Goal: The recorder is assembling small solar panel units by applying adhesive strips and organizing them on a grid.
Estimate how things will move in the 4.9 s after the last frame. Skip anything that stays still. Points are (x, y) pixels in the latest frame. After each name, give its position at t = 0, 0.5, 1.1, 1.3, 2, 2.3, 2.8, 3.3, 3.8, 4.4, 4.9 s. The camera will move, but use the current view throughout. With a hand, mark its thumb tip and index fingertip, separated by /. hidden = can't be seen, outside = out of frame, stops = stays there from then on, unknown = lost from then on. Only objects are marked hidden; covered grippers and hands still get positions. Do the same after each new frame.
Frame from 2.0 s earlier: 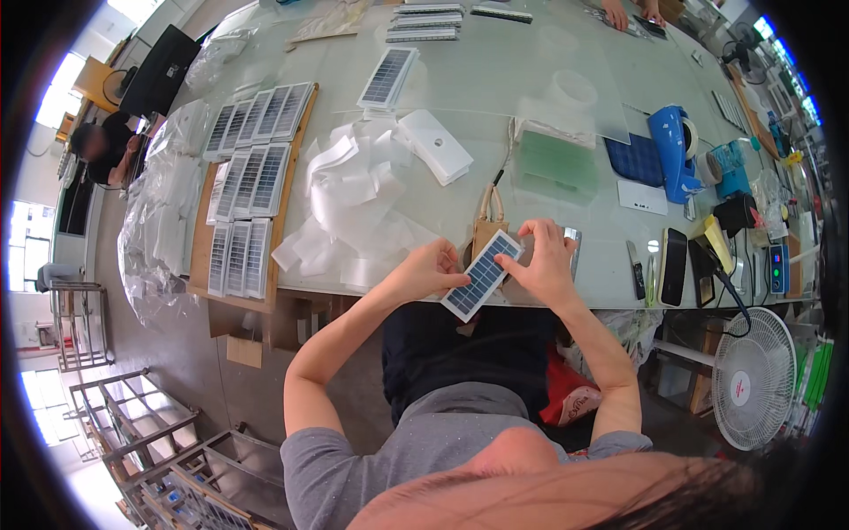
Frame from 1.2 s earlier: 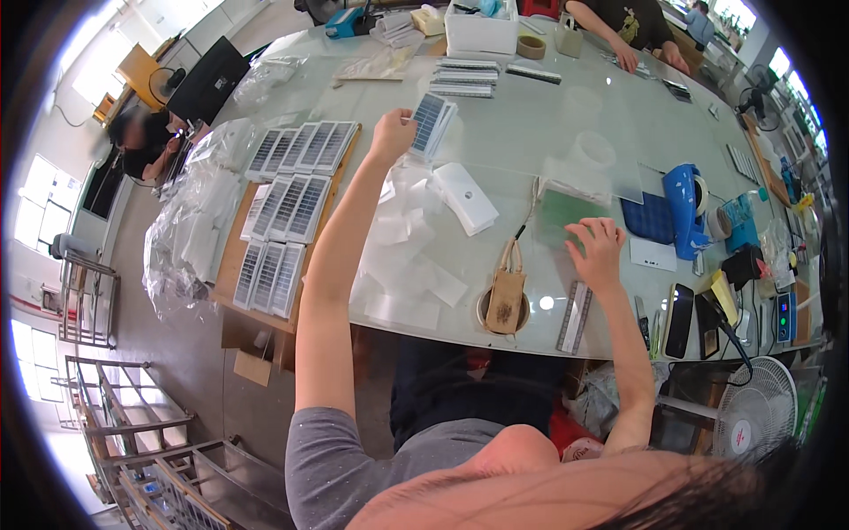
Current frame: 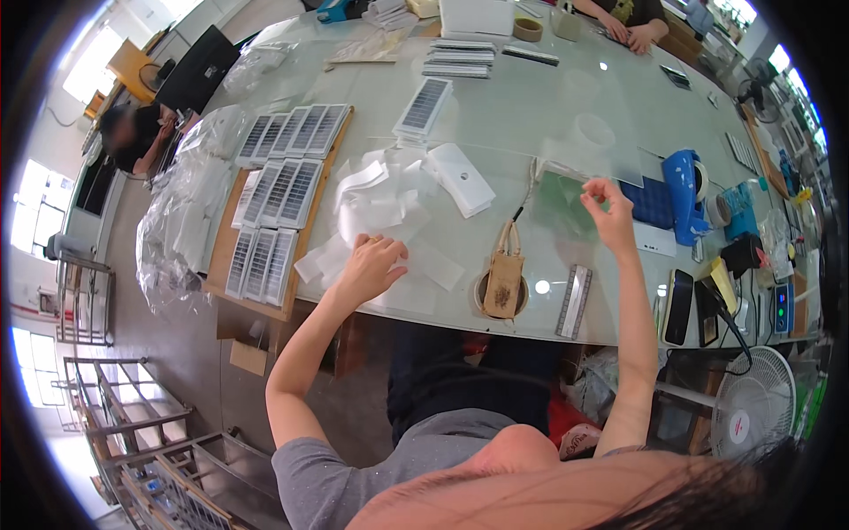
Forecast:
clear glass sheet: (570, 189) (534, 263) hidden hidden hidden hidden hidden hidden hidden hidden hidden
translucent film strip: hidden (447, 253) (506, 299) (505, 296) (505, 285) (505, 280) (505, 280) hidden hidden hidden hidden
solar cell strip panel: (574, 301) (574, 301) (574, 301) (574, 301) (574, 301) (574, 301) (575, 296) (508, 273) stops
left hand: (401, 269)/(402, 257) (437, 244)/(443, 239) (479, 343)/(476, 307) (476, 342)/(492, 331) (485, 335)/(491, 321) (484, 340)/(493, 322) (482, 344)/(493, 326) (484, 343)/(494, 325) (481, 344)/(494, 326) (471, 344)/(496, 324) (464, 343)/(496, 325)
right hand: (581, 198)/(584, 190) (525, 268)/(536, 236) (523, 269)/(532, 270) (523, 266)/(533, 266) (526, 254)/(538, 242) (562, 271)/(573, 249) (583, 286)/(594, 266) (519, 256)/(523, 242) (516, 260)/(522, 248) (513, 263)/(520, 248) (510, 265)/(520, 249)

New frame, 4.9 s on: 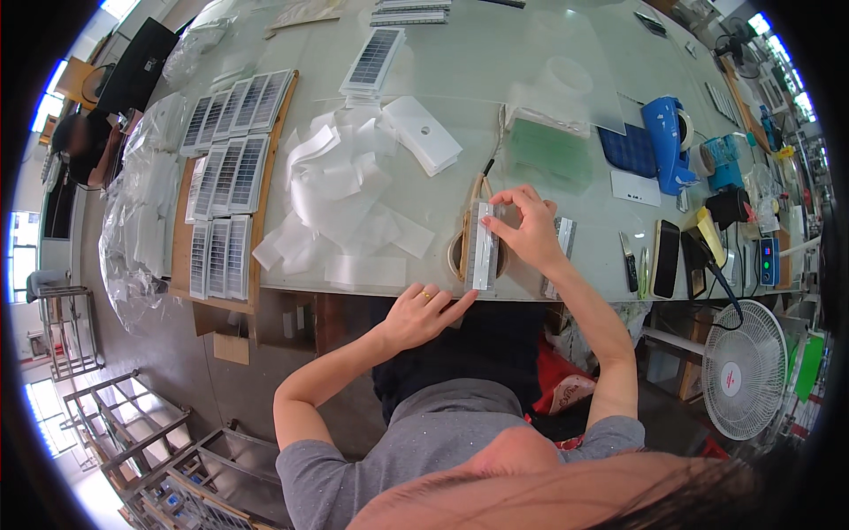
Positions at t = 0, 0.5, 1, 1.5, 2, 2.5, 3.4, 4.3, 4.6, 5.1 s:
solar cell strip panel: (484, 246) (486, 248) (492, 249) (497, 285) (497, 285) hidden hidden (476, 256) (476, 256) (450, 274)
white backing sheet with hole: (423, 132) (423, 132) (423, 132) (420, 128) (489, 215) (485, 247) (493, 235) hidden hidden hidden
left hand: (444, 310)/(475, 289) (445, 309)/(475, 290) (456, 308)/(477, 288) (444, 163)/(434, 147) (457, 271)/(472, 258) (457, 297)/(466, 292) (469, 271)/(481, 245) (456, 261)/(440, 238) (457, 259)/(444, 234) (430, 273)/(434, 259)
right hand: (486, 222)/(495, 205) (486, 223)/(495, 206) (485, 221)/(494, 204) (501, 209)/(512, 194) (503, 211)/(496, 211) (489, 241)/(506, 246) (502, 265)/(505, 265) (497, 245)/(520, 220) (499, 245)/(519, 220) (494, 239)/(504, 218)

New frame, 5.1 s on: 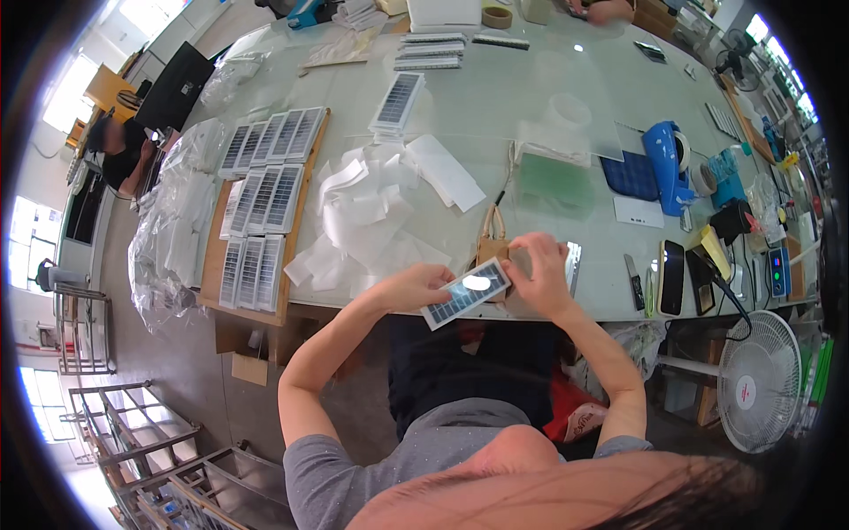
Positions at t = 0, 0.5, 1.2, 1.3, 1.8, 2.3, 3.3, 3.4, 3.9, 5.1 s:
solar cell strip panel: (467, 293) (398, 100) stops
clear glass sheet: hidden hidden (518, 252) (504, 261) hidden hidden hidden hidden hidden hidden
translucent film strip: hidden hidden hidden hidden hidden (453, 236) (490, 285) (493, 279) (496, 272) (496, 269)
left hand: (449, 297)/(454, 285) (392, 105)/(383, 102) (389, 240)/(383, 232) (393, 258)/(386, 247) (406, 205)/(400, 194) (428, 224)/(447, 226) (464, 299)/(472, 278) (458, 315)/(476, 304) (475, 317)/(478, 311) (477, 335)/(490, 315)
right hand: (508, 264)/(517, 245) (547, 203)/(547, 189) (515, 257)/(516, 222) (512, 263)/(514, 226) (489, 264)/(491, 231) (445, 248)/(456, 237) (512, 265)/(518, 263) (514, 258)/(520, 256) (515, 250)/(523, 248) (571, 258)/(578, 239)

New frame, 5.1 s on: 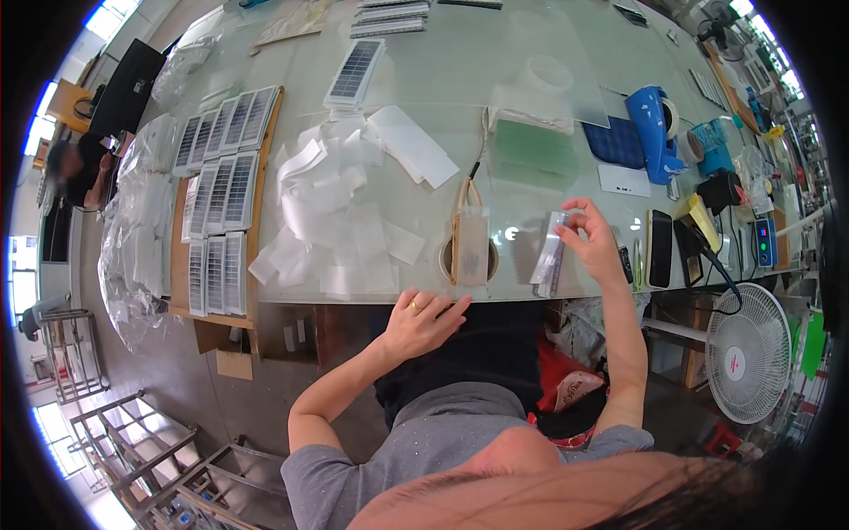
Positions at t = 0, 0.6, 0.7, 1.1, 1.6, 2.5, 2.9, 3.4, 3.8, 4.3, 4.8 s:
solar cell strip panel: (549, 248) (474, 249) (474, 251) (474, 252) (473, 253) (476, 253) (478, 268) (478, 268) (478, 268) hidden hidden
white backing sheet with hole: hidden hidden hidden hidden hidden (418, 143) (418, 143) (416, 144) (463, 191) (473, 252) (475, 251)
left hand: (458, 317)/(469, 297) (454, 315)/(470, 297) (453, 315)/(471, 298) (448, 316)/(469, 296) (440, 314)/(466, 297) (439, 313)/(466, 298) (446, 218)/(444, 205) (441, 185)/(428, 166) (445, 245)/(455, 232) (450, 303)/(459, 298) (457, 303)/(460, 294)
right hand: (553, 230)/(559, 210) (479, 220)/(484, 207) (479, 221)/(484, 208) (478, 223)/(484, 210) (478, 227)/(485, 211) (475, 226)/(484, 211) (487, 215)/(496, 195) (483, 212)/(492, 198) (489, 199)/(485, 206) (481, 247)/(500, 249) (480, 248)/(500, 239)

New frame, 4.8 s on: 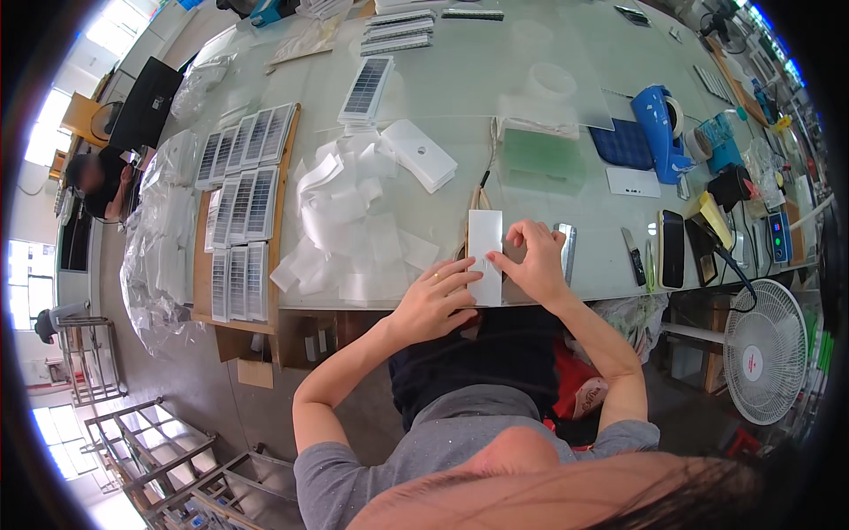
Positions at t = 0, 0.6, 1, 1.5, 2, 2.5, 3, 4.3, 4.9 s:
solar cell strip panel: hidden (494, 249) (475, 271) (470, 279) (381, 114) (378, 84) (373, 93) (201, 285) (198, 286)
stack of small solar panels: (365, 93) (365, 93) (365, 93) (365, 93) (365, 93) (365, 93) (360, 98) (199, 288) (197, 287)
left hand: (470, 309)/(472, 300) (478, 233)/(477, 233) (468, 274)/(444, 262) (461, 282)/(449, 267) (376, 122)/(371, 103) (363, 84)/(349, 80) (351, 138)/(357, 137) (183, 270)/(203, 256) (191, 257)/(212, 261)
right hand: (491, 255)/(511, 246) (511, 236)/(526, 231) (498, 256)/(521, 251) (493, 264)/(510, 238) (532, 185)/(544, 158) (405, 118)/(422, 88) (383, 100)/(392, 73) (222, 224)/(222, 224) (221, 232)/(224, 229)

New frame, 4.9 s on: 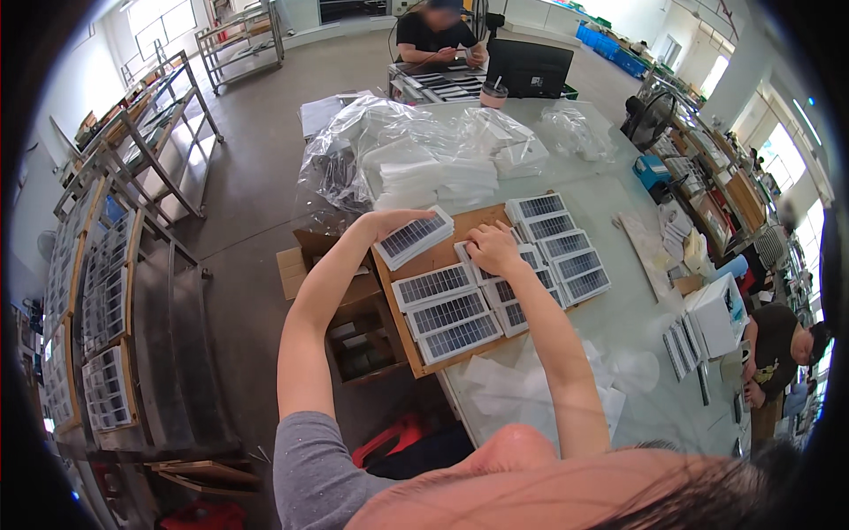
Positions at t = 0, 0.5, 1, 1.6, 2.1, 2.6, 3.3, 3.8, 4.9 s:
solar cell strip panel: (413, 235) (422, 253) (436, 217) (481, 224) (486, 224) (485, 222) (492, 228) stops
stack of small solar panels: (415, 237) (424, 256) (438, 220) (481, 225) (486, 225) (485, 223) (491, 229) stops
left hand: (437, 212)/(435, 235) (452, 242)/(438, 253) (463, 201)/(450, 218) (505, 222)/(483, 215) (492, 236)/(488, 215) (474, 241)/(480, 208) (527, 428)/(558, 408) (531, 424)/(530, 413) (543, 474)/(546, 466)
right hand: (472, 243)/(472, 240) (474, 240)/(474, 241) (496, 228)/(493, 229) (491, 239)/(491, 239) (493, 241)/(492, 239) (497, 244)/(497, 238) (615, 496)/(633, 491) (647, 510)/(655, 507) (553, 478)/(557, 474)

